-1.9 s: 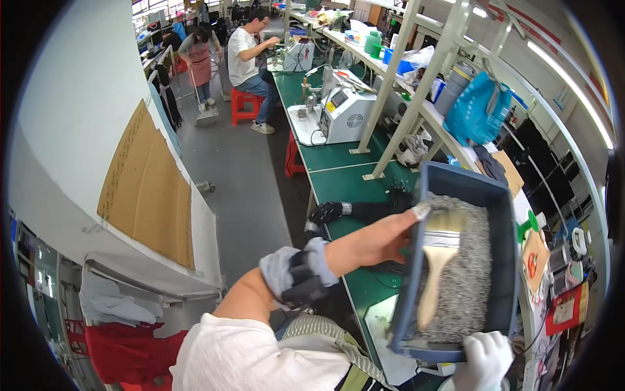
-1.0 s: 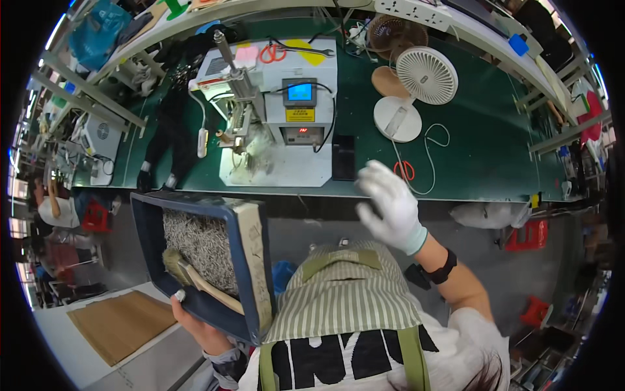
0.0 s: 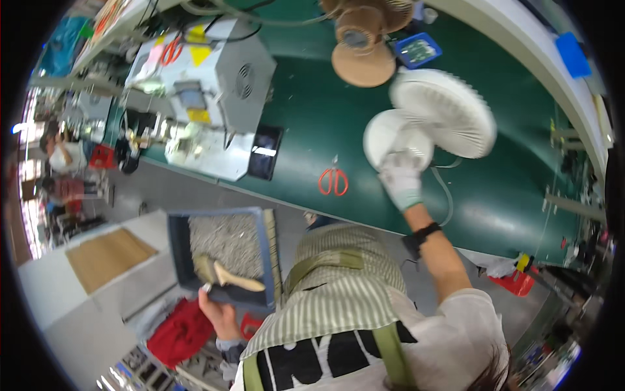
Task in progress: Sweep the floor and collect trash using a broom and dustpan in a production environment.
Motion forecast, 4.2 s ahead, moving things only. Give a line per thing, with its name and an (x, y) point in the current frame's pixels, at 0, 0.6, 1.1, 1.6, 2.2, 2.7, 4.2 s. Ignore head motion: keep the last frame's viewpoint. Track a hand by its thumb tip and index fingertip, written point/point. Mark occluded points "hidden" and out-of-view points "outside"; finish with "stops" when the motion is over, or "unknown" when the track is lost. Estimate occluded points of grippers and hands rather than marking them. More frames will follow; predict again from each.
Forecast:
dark blue bin of scraps: (225, 254) (264, 268) (247, 275) (214, 253) (303, 233) (355, 212) (288, 252)
wooden-handled paintbrush: (223, 275) (223, 275) (223, 275) (223, 275) (223, 275) (340, 214) (366, 130)
white desk fan: (422, 125) (501, 136) stops
orange-handled scissors: (334, 178) (341, 182) (297, 139) (331, 140) (457, 201) (453, 196) (453, 196)
black smartphone: (265, 152) (265, 152) (281, 152) (315, 150) (448, 209) (443, 200) (443, 200)
left hand: (203, 287)/(209, 277) (237, 303)/(243, 299) (230, 308)/(234, 305) (196, 281)/(200, 278) (264, 265)/(269, 262) (315, 228)/(318, 213) (270, 275)/(272, 274)
right hand: (384, 175)/(389, 158) (344, 181)/(356, 164) (298, 144)/(313, 137) (327, 147)/(334, 144) (460, 187)/(469, 176) (367, 254)/(350, 253) (380, 150)/(371, 139)

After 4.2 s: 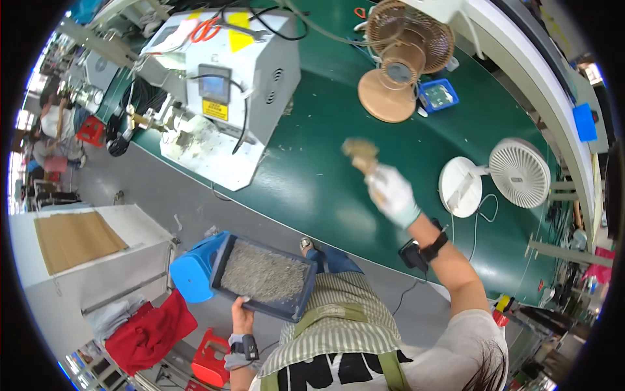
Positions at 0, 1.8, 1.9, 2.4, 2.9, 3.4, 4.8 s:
dark blue bin of scraps: (264, 277) (289, 242) (290, 244) (297, 239) (292, 246) (283, 252) (282, 254)
wooden-handled paintbrush: (366, 163) (329, 163) (330, 173) (325, 160) (334, 180) (312, 156) (361, 108)
left hand: (242, 298)/(244, 298) (273, 265)/(268, 260) (276, 264)/(269, 258) (285, 257)/(276, 247) (271, 263)/(267, 255) (262, 265)/(260, 260) (265, 273)/(261, 268)
right hand: (380, 185)/(374, 172) (324, 202)/(308, 195) (328, 212)/(312, 206) (318, 194)/(313, 190) (336, 210)/(334, 205) (322, 184)/(320, 181) (349, 142)/(345, 137)

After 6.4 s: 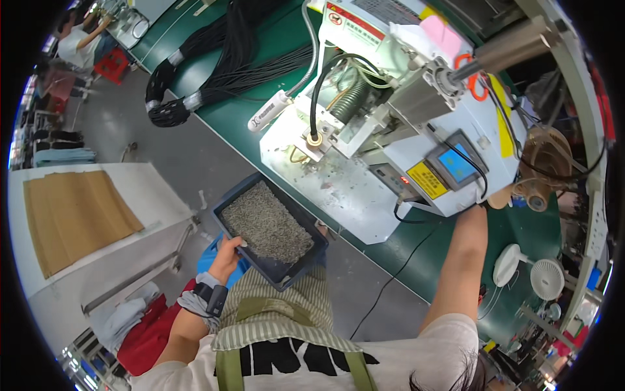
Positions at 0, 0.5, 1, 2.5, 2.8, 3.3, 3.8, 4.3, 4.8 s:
dark blue bin of scraps: (270, 230) (281, 231) (286, 226) (279, 199) (260, 190) (249, 187) (251, 188) (256, 186) (252, 189)
wooden-handled paintbrush: hidden hidden (464, 245) (282, 200) (265, 142) (308, 104) (270, 143) (274, 132) (285, 116)
left hand: (241, 241)/(239, 231) (253, 241)/(251, 231) (260, 233)/(254, 218) (261, 207)/(261, 192) (241, 202)/(243, 188) (225, 188)/(229, 179) (232, 187)/(234, 184) (235, 185)/(238, 177) (231, 187)/(235, 176)
right hand: (468, 167)/(470, 166) (470, 171)/(473, 166) (482, 237)/(478, 236) (278, 229)/(279, 219) (261, 172)/(261, 160) (292, 125)/(295, 113) (262, 160)/(266, 149) (256, 165)/(259, 155) (266, 150)/(270, 141)

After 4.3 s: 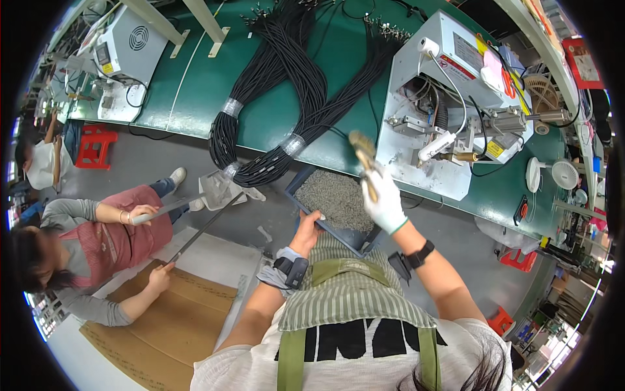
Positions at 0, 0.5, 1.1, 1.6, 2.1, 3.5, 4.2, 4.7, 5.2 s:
dark blue bin of scraps: (336, 206) (336, 211) (344, 206) (352, 220) (360, 223) (370, 227) (384, 222) (377, 219) (400, 219)
wooden-handled paintbrush: (365, 158) (359, 140) (381, 208) (418, 151) (417, 156) (425, 162) (422, 185) (410, 213) (460, 191)
left hand: (319, 215)/(314, 207) (319, 219)/(312, 207) (326, 216)/(322, 204) (330, 227)/(328, 225) (339, 234)/(340, 234) (350, 232)/(351, 232) (368, 231)/(359, 222) (366, 227)/(357, 218) (387, 227)/(369, 216)
right hand: (363, 191)/(364, 183) (355, 174)/(356, 166) (388, 228)/(387, 221) (419, 166)/(420, 159) (424, 175)/(424, 168) (427, 168)/(427, 161) (427, 199)/(426, 191) (419, 225)/(416, 218) (448, 212)/(447, 205)

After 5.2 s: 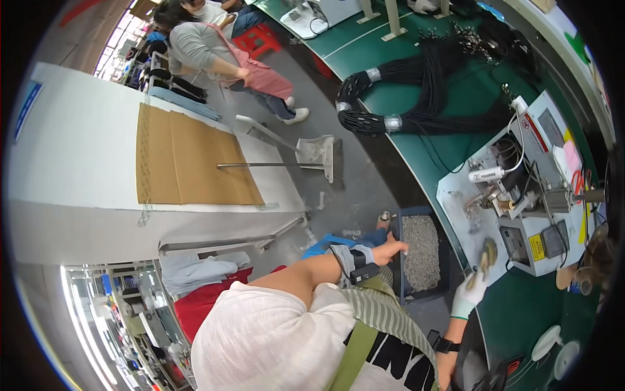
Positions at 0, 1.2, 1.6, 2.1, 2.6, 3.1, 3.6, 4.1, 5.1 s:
dark blue bin of scraps: (422, 254) (406, 222) (402, 217) (408, 222) (406, 220) (369, 195) (438, 95) hidden hidden
wooden-handled paintbrush: (485, 261) (439, 227) (421, 209) (431, 224) (422, 235) (375, 197) (375, 197) (375, 197) hidden
left hand: (406, 248)/(402, 232) (391, 220)/(389, 209) (389, 222)/(387, 212) (391, 221)/(387, 209) (389, 220)/(390, 210) (343, 203)/(348, 203) (339, 55)/(371, 59) (305, 67)/(318, 60) (239, 157)/(237, 154)
right hand: (462, 275)/(466, 267) (424, 242)/(428, 235) (409, 229)/(413, 218) (427, 243)/(429, 234) (418, 255)/(420, 246) (397, 224)/(402, 200) (499, 152)/(493, 130) unknown

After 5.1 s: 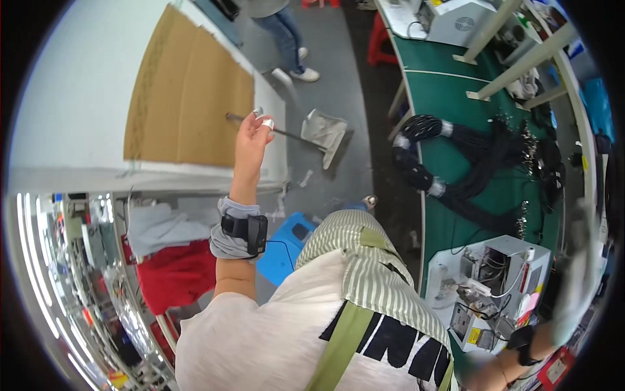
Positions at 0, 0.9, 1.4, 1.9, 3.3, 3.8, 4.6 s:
gray long-handled dustpan: (321, 131) (320, 115) (330, 103) (337, 110) hidden (343, 163) (343, 163)
broom with metal handle: (301, 140) (301, 140) (301, 125) (348, 181) (373, 336) (378, 345) (366, 347)
left hand: (267, 122)/(263, 113) (287, 84)/(288, 83) (281, 100)/(289, 93) (273, 70)/(285, 57) (421, 265)/(429, 265) (364, 273)/(373, 266) (287, 323)/(291, 316)
right hand: (596, 262)/(601, 239) (300, 171)/(296, 177) (269, 115)/(260, 114) (324, 207)/(321, 215) (363, 320)/(360, 320) (365, 339)/(366, 339) (331, 360)/(335, 356)

